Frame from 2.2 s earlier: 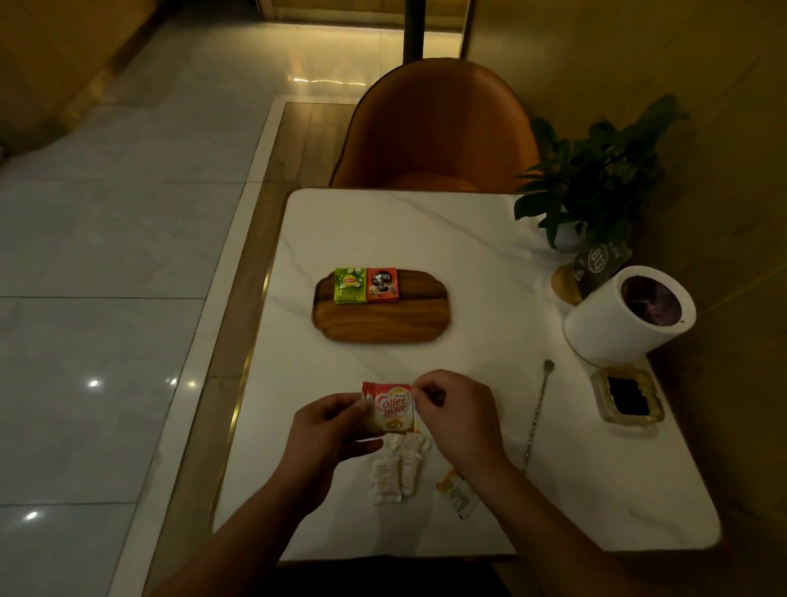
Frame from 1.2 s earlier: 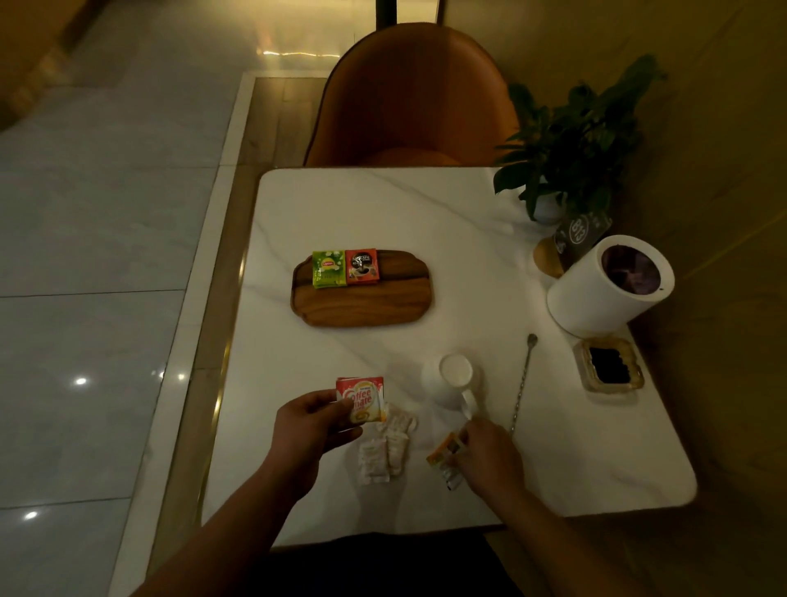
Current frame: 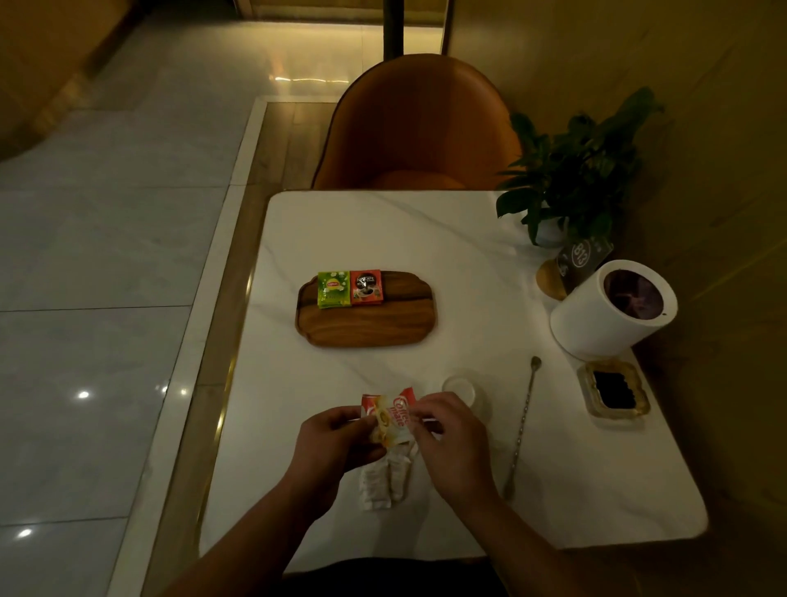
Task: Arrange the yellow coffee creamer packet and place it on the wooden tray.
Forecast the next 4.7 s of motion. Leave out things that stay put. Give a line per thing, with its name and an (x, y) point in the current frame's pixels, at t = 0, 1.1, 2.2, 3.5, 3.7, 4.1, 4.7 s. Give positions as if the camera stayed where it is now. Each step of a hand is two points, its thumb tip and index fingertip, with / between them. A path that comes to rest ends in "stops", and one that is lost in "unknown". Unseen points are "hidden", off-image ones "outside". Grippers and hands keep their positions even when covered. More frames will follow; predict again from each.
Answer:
red and yellow Coffee-mate creamer packet: (401, 415) (391, 413) (388, 420) (390, 417) (386, 415) (382, 417) (378, 412)
left hand: (372, 421)/(378, 418) (370, 410)/(376, 401) (368, 413)/(374, 408) (375, 419)/(386, 413) (370, 416)/(382, 412) stops
right hand: (409, 419)/(406, 410) (410, 406)/(400, 425) (405, 414)/(406, 414) (404, 415)/(411, 415) (401, 416)/(411, 402) (397, 413)/(385, 423) (400, 417)/(392, 419)

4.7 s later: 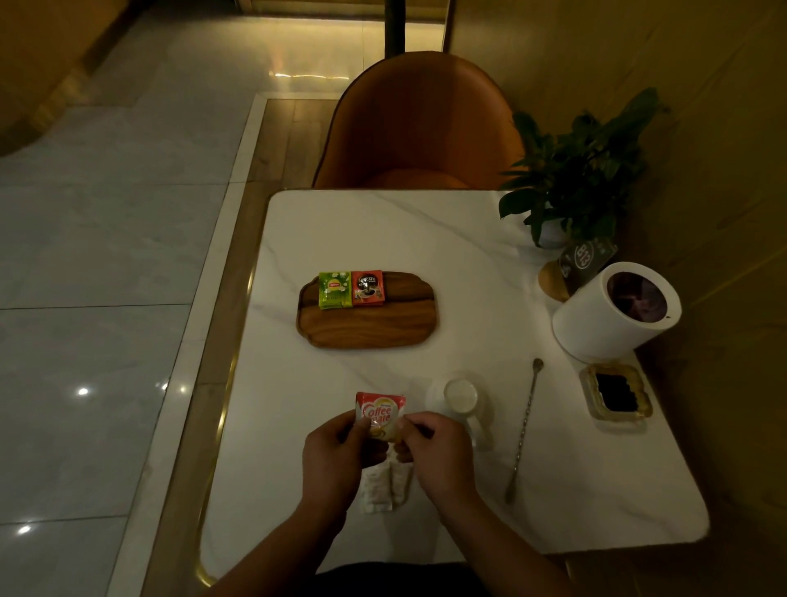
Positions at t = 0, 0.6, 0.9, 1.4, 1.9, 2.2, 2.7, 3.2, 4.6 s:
red and yellow Coffee-mate creamer packet: (380, 416) (386, 385) (397, 348) (414, 291) (406, 286) (403, 286) stops
left hand: (363, 417)/(379, 413) (352, 382)/(349, 367) (333, 367)/(310, 338) (331, 368)/(304, 342) (329, 369)/(304, 345) (327, 370)/(304, 345) (327, 371)/(304, 345) (326, 370)/(304, 345) (382, 502)/(364, 465)
right hand: (402, 420)/(394, 423) (411, 389)/(402, 392) (419, 355)/(411, 355) (431, 293)/(425, 296) (420, 282)/(416, 287) (416, 282)/(415, 289) (415, 288)/(413, 294) (414, 286)/(416, 290) (408, 454)/(411, 430)

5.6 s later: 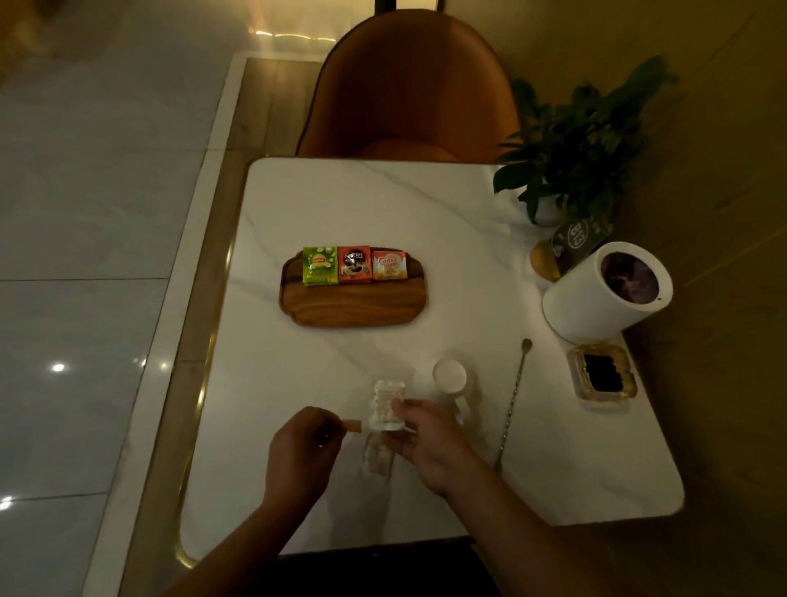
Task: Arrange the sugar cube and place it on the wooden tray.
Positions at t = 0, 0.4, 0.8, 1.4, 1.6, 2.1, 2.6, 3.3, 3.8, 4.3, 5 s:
white and brown sugar packet: (348, 426) (349, 412) (350, 414) (344, 398) hidden hidden hidden hidden hidden hidden hidden
white and brown sugar packet: (387, 405) (376, 411) (371, 384) (362, 406) (361, 406) (318, 426) (324, 430) (344, 423) (344, 418) (340, 409) hidden
white and brown sugar packet: (378, 457) (378, 457) (378, 457) (378, 457) (378, 457) (375, 454) (383, 412) (363, 417) (375, 398) (366, 400) (351, 404)
left hand: (341, 434)/(347, 433) (353, 420)/(340, 392) (335, 410)/(336, 388) (348, 401)/(342, 379) (351, 402)/(348, 385) (306, 426)/(305, 412) (316, 428)/(314, 415) (336, 423)/(338, 410) (334, 417)/(334, 404) (336, 411)/(336, 398) (337, 403)/(335, 393)
right hand: (390, 405)/(385, 405) (377, 408)/(382, 405) (387, 391)/(385, 387) (376, 391)/(374, 384) (372, 391)/(375, 392) (376, 458)/(378, 428) (388, 408)/(391, 411) (364, 406)/(368, 401) (379, 397)/(382, 386) (371, 399)/(376, 395) (363, 400)/(354, 411)

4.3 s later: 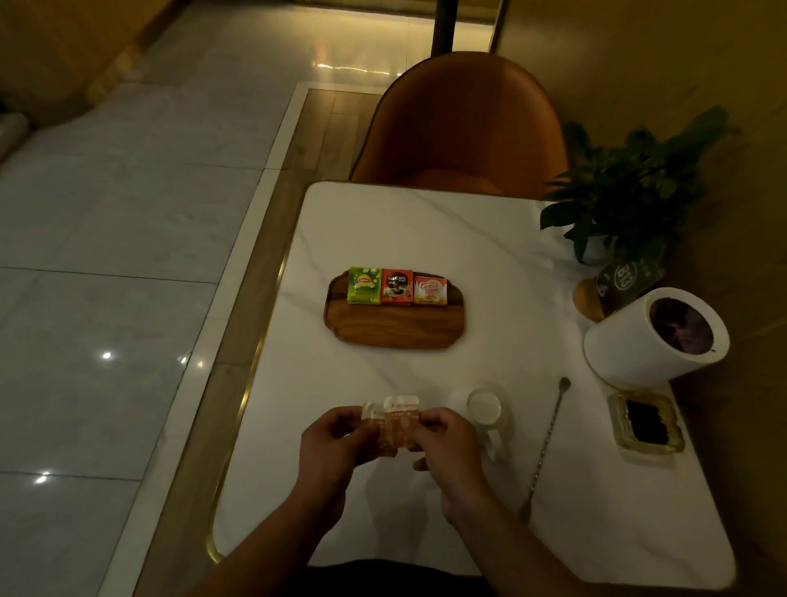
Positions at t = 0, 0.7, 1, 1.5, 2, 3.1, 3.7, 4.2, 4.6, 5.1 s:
white and brown sugar packet: (401, 421) (386, 423) (384, 425) (382, 430) (382, 391) (395, 324) stops
left hand: (371, 428)/(372, 416) (373, 421)/(372, 410) (373, 422)/(373, 413) (378, 419)/(380, 412) (371, 397)/(364, 383) (382, 312)/(377, 311) (349, 343)/(334, 322) (346, 353)/(329, 332) stops
right hand: (406, 421)/(411, 418) (399, 421)/(389, 430) (396, 423)/(387, 424) (393, 411)/(390, 403) (405, 387)/(398, 387) (407, 320)/(407, 326) (397, 331)/(401, 316) (392, 328)/(396, 315) (391, 327)/(395, 315) (400, 329)/(405, 320)

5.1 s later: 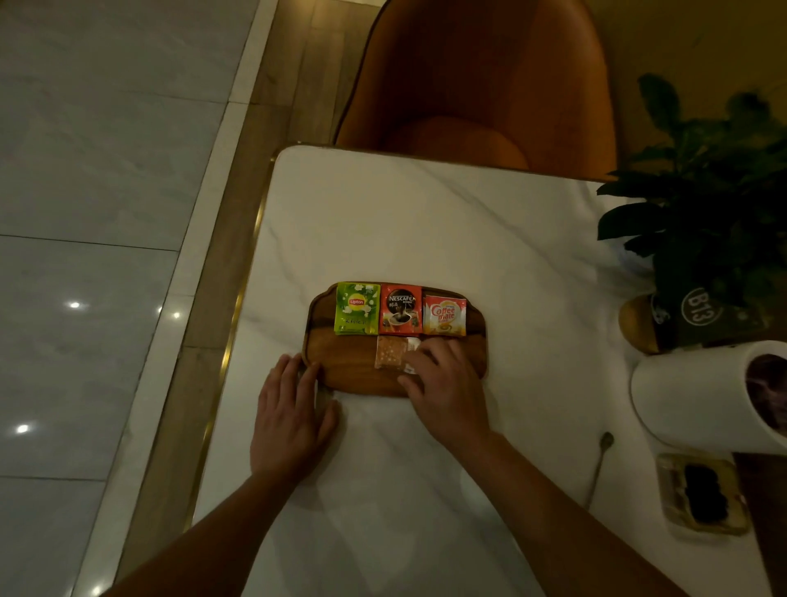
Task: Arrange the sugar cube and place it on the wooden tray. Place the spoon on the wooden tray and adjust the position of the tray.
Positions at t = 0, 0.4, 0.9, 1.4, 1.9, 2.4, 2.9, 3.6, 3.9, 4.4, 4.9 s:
long twisted metal bar spoon: (590, 495) (590, 495) (575, 518) (583, 513) (516, 402) (417, 361) (405, 365) (396, 364) stops
left hand: (335, 403)/(312, 367) (329, 404)/(306, 366) (327, 433)/(302, 390) stops
right hand: (407, 379)/(413, 366) (516, 421)/(517, 418) (580, 495)/(599, 518) (587, 512)/(592, 528) (519, 413)/(520, 417) (415, 366)/(416, 363) (410, 388)/(410, 381) (407, 383)/(398, 373) (403, 377)/(406, 375) (483, 387)/(485, 383) (478, 387)/(479, 373)

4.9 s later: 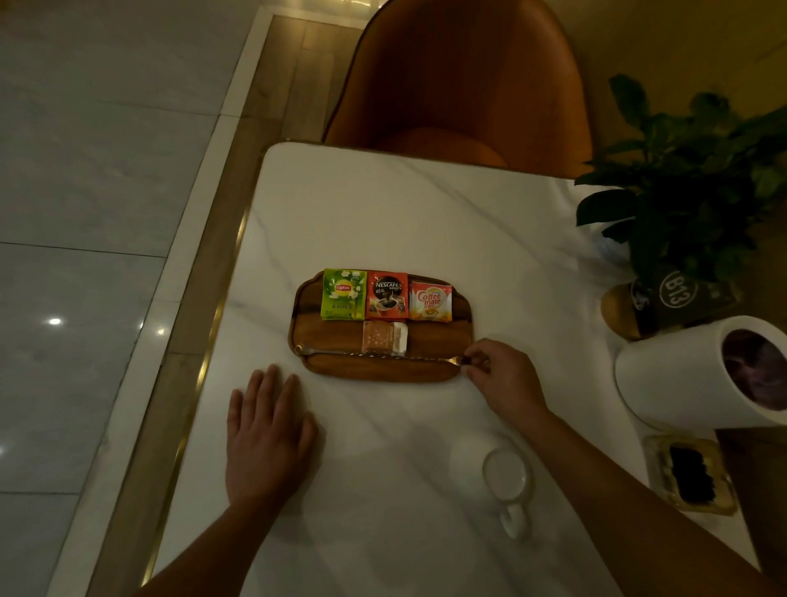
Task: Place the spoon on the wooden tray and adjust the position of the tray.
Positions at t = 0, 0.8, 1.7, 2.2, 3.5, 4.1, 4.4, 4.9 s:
oval wooden tray: (381, 326) (381, 326) (384, 328) (407, 336) (484, 341) (494, 338) (504, 336) (522, 332)
left hand: (310, 419)/(290, 379) (297, 398)/(283, 376) (318, 362)/(316, 366) (332, 357)/(330, 352) (446, 363)/(431, 353) (455, 362)/(462, 354) (467, 350)/(469, 334) (488, 330)/(480, 316)
right hand: (464, 370)/(465, 357) (484, 350)/(488, 346) (466, 321)/(469, 333) (494, 349)/(496, 360) (571, 466)/(586, 444) (582, 500)/(600, 474) stops

